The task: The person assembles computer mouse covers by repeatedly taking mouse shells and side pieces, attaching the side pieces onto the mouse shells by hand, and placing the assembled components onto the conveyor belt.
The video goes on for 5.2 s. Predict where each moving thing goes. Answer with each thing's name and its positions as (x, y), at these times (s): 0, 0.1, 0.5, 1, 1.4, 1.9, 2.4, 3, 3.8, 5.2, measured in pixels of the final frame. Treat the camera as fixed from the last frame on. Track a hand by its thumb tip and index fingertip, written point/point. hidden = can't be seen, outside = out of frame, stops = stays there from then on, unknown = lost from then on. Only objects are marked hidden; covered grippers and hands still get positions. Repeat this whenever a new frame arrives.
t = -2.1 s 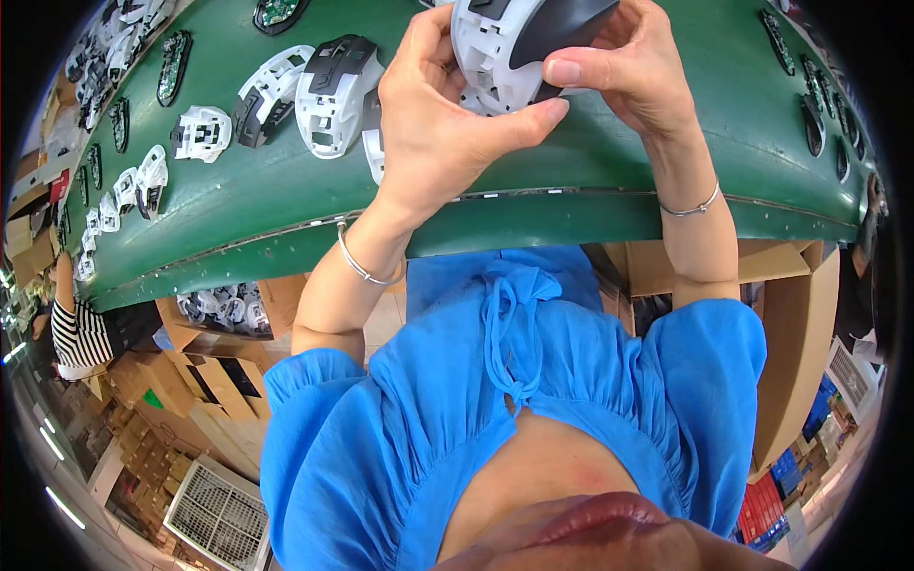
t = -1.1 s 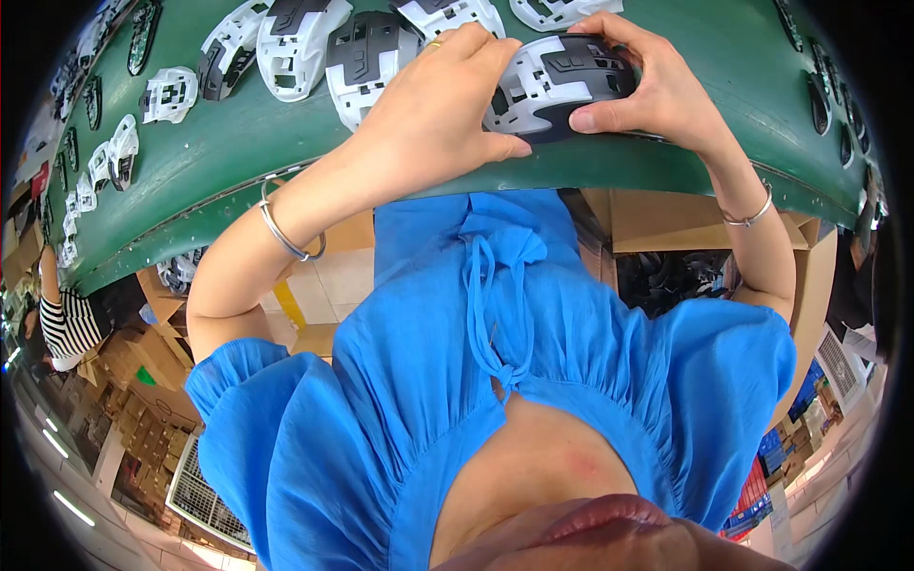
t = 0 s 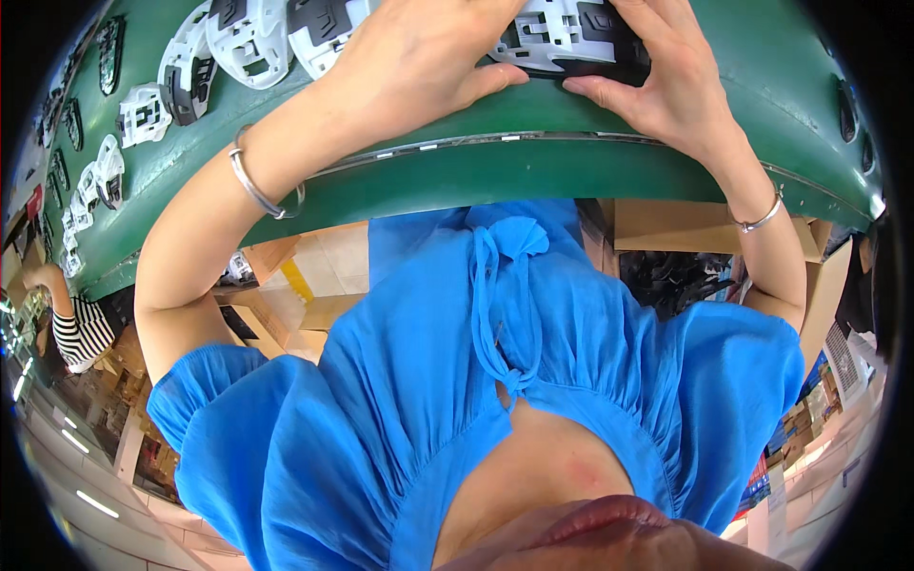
white and black mouse shell: (568, 36) (570, 39) (571, 45) (588, 29) (797, 56) (833, 99) stops
white and black mouse shell: (249, 34) (249, 34) (249, 34) (249, 34) (249, 34) (293, 4) (240, 5) (158, 308) hidden hidden
white and black mouse shell: (326, 31) (326, 31) (326, 31) (326, 31) (349, 51) (380, 80) (365, 50) (194, 355) hidden hidden
white and black mouse shell: hidden hidden hidden hidden hidden hidden outside outside (238, 235) hidden
black curved side piece: (583, 69) (583, 70) (593, 63) (585, 50) hidden hidden hidden hidden hidden hidden
left hand: (507, 74)/outside (501, 72)/outside (510, 57)/outside (512, 38)/outside (470, 24)/outside (386, 114)/(387, 18) (397, 61)/outside (184, 386)/(152, 340) (287, 244)/(292, 231) unknown
right hand: (586, 79)/outside (586, 79)/outside (592, 68)/outside (599, 51)/outside unknown

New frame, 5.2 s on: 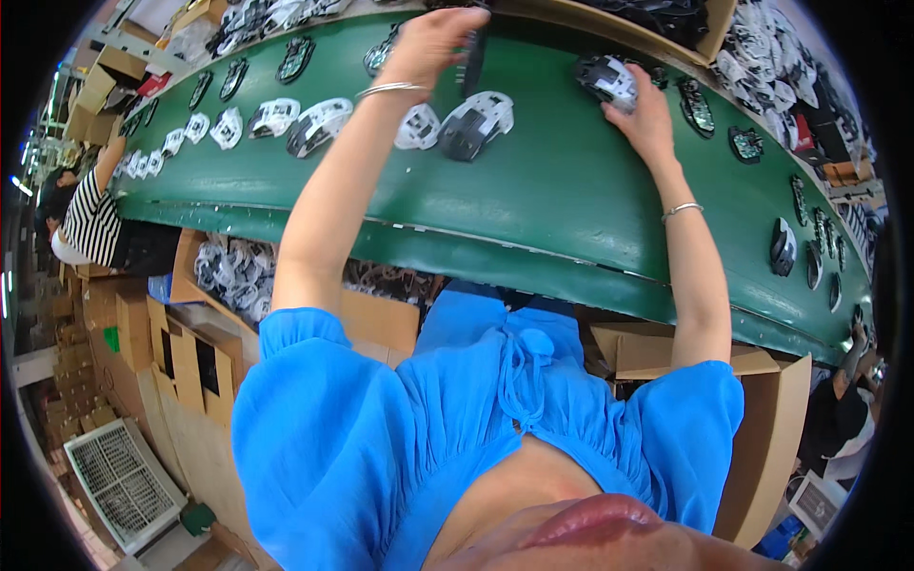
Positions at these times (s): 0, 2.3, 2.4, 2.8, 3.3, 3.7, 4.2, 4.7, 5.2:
white and black mouse shell: (476, 124) (476, 124) (476, 124) (537, 116) (554, 138) (546, 141) (570, 144) (580, 133) (579, 138)
black curved side piece: hidden hidden hidden (601, 124) (581, 141) (572, 142) (604, 143) (610, 138) (600, 163)
left hand: (473, 17)/(479, 23) (483, 145)/(542, 114) (501, 126)/(534, 83) (550, 147)/(507, 105) (544, 101)/(557, 110) (546, 107)/(551, 111) (548, 108)/(545, 95) (584, 175)/(560, 99) (566, 179)/(555, 111)

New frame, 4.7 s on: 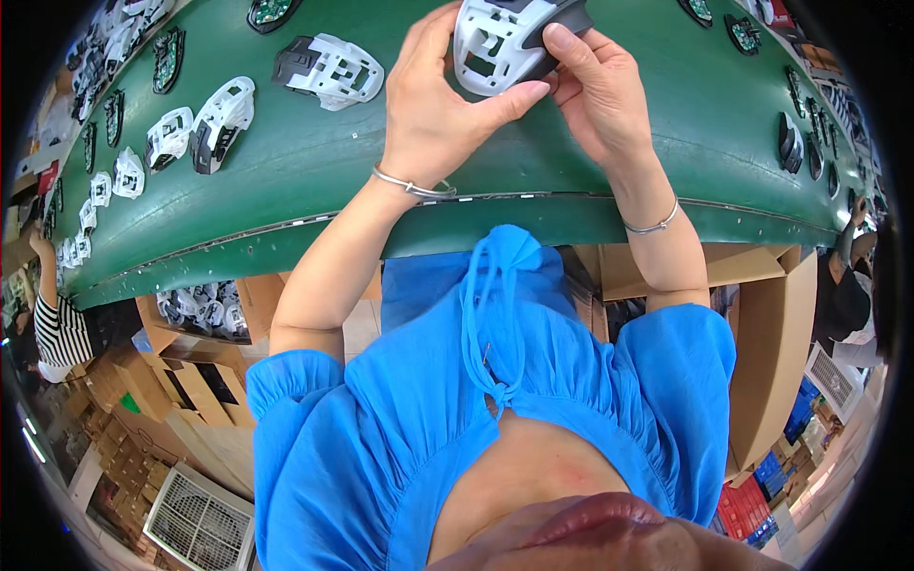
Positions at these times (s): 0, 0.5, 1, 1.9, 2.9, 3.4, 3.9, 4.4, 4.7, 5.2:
white and black mouse shell: (514, 37) (514, 45) (532, 69) (537, 46) (475, 67) (459, 79) (475, 95) (386, 48) (379, 44) (363, 21)
black curved side piece: (557, 34) (551, 70) (553, 98) (543, 80) hidden hidden hidden hidden hidden hidden
black curved side piece: hidden hidden hidden hidden hidden outside outside hidden (430, 8) (384, 3)
left hand: (532, 89)/outside (509, 100)/(470, 17) (523, 133)/(502, 45) (482, 121)/outside (524, 106)/(501, 77) (450, 125)/(438, 36) (481, 120)/(464, 53) (367, 31)/(396, 19) (309, 2)/(426, 3) (413, 48)/(370, 8)
right hand: (549, 43)/(535, 24) (557, 60)/(549, 21) (559, 90)/(536, 12) (556, 71)/outside unknown

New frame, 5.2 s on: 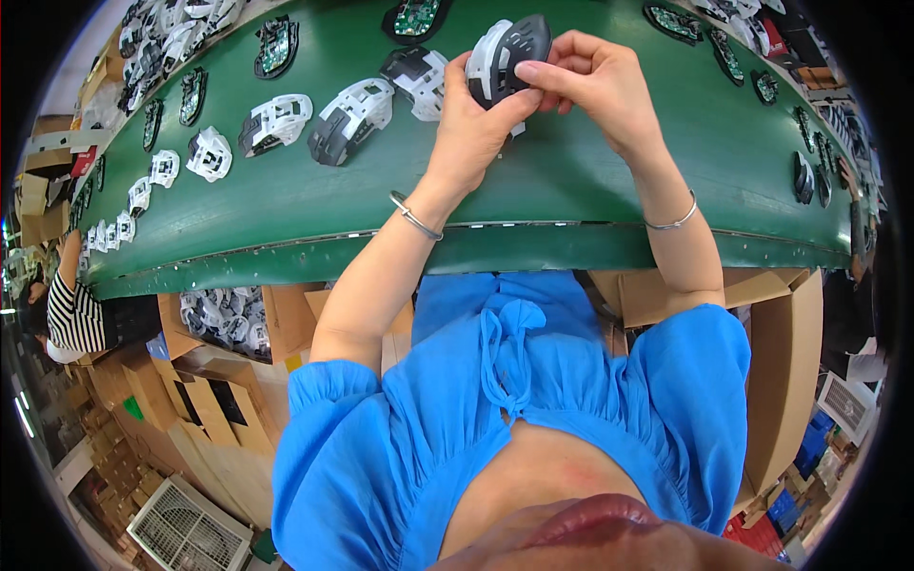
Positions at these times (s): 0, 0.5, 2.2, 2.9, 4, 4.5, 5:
white and black mouse shell: (498, 66) (505, 87) (559, 147) (549, 143) (673, 105) (759, 149) (759, 149)
white and black mouse shell: (417, 80) (417, 80) (417, 80) (417, 80) (417, 80) (374, 91) (372, 60)
black curved side piece: (520, 57) (518, 83) (554, 174) (538, 155) (655, 108) hidden hidden
left hand: (537, 96)/(489, 55) (449, 49)/(513, 46) (554, 185)/(543, 118) (519, 182)/(500, 125) (510, 102)/(486, 39) (399, 103)/(395, 73) (398, 78)/(349, 42)
right hand: (524, 65)/(539, 73) (524, 73)/(549, 90) (574, 167)/(559, 116) (559, 157)/(561, 118) (671, 130)/(693, 86) outside outside

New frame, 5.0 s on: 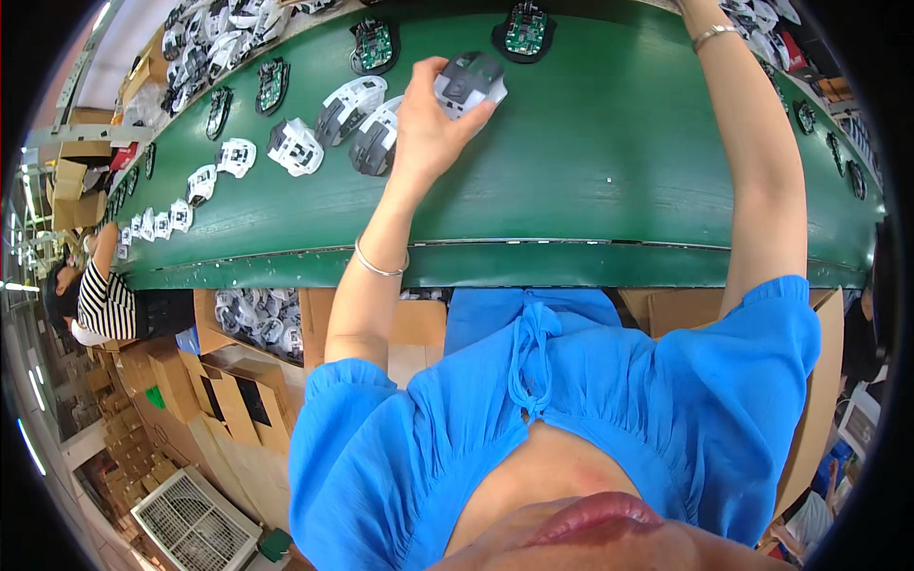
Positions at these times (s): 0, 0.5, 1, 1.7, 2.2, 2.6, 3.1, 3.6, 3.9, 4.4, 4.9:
white and black mouse shell: (468, 84) (498, 81) (502, 100) (507, 95) (541, 131) (565, 139) (564, 142) (559, 142) (560, 143) (572, 145) (557, 168)
black curved side piece: hidden (546, 63) (531, 92) (546, 86) (563, 169) (568, 183) (564, 181) (561, 179) (570, 179) (577, 180) (567, 179)
left hand: (489, 104)/(445, 65) (472, 57)/(496, 59) (515, 85)/(494, 75) (547, 137)/(504, 70) (537, 202)/(536, 115) (555, 199)/(559, 128) (556, 206)/(542, 135) (541, 190)/(533, 132) (550, 182)/(539, 126) (553, 185)/(546, 130) (518, 193)/(509, 124)
right hand: outside (562, 76)/(562, 83) (535, 99)/(542, 113) (556, 99)/(543, 95) (570, 157)/(545, 93) (578, 167)/(565, 112) (563, 202)/(560, 119) (567, 187)/(561, 116) (586, 189)/(564, 107) (598, 182)/(576, 117) (577, 186)/(561, 115)

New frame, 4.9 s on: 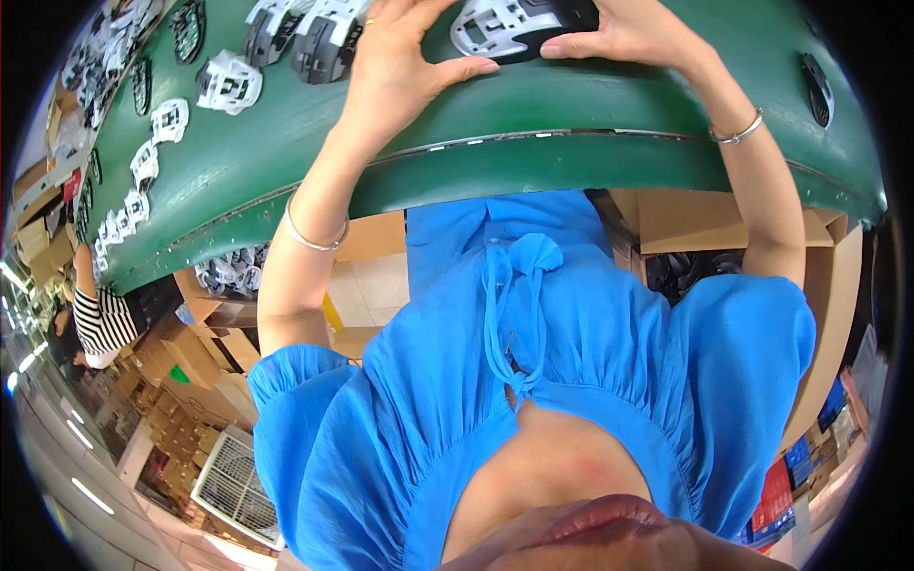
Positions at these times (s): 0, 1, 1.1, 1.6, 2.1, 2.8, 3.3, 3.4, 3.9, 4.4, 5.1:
white and black mouse shell: (520, 29) (522, 12) (526, 13) (519, 22) outside (392, 18) (418, 13) (424, 14) outside (408, 8) outside
black curved side piece: (540, 44) (554, 28) (559, 35) (543, 44) (559, 11) hidden hidden hidden hidden hidden hidden
left hand: (481, 68)/outside (499, 49)/outside (503, 52)/outside (493, 55)/outside (487, 17)/outside outside (407, 6)/outside (414, 4)/outside outside outside (414, 37)/outside
right hand: (555, 52)/outside (552, 48)/outside (555, 54)/outside (533, 57)/outside (523, 29)/outside (400, 8)/outside unknown

